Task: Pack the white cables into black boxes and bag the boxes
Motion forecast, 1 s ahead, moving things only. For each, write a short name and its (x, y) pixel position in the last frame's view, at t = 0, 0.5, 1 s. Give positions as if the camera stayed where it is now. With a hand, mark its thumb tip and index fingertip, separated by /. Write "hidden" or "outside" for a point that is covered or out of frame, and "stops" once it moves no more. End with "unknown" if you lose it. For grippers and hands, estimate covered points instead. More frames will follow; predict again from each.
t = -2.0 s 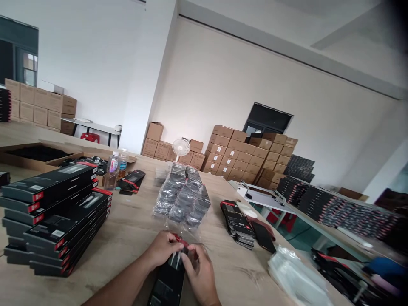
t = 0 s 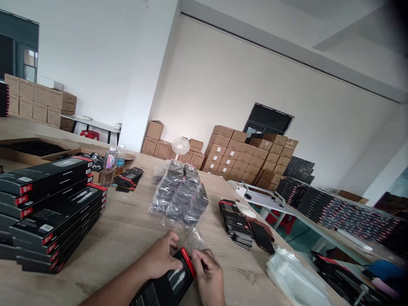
black cable box with red top: (167, 281) (168, 280) (170, 274)
left hand: (178, 267)/(179, 241) (179, 263)/(184, 251) (180, 249)/(183, 242)
right hand: (193, 252)/(189, 252) (198, 253)/(195, 255) (197, 255)/(195, 260)

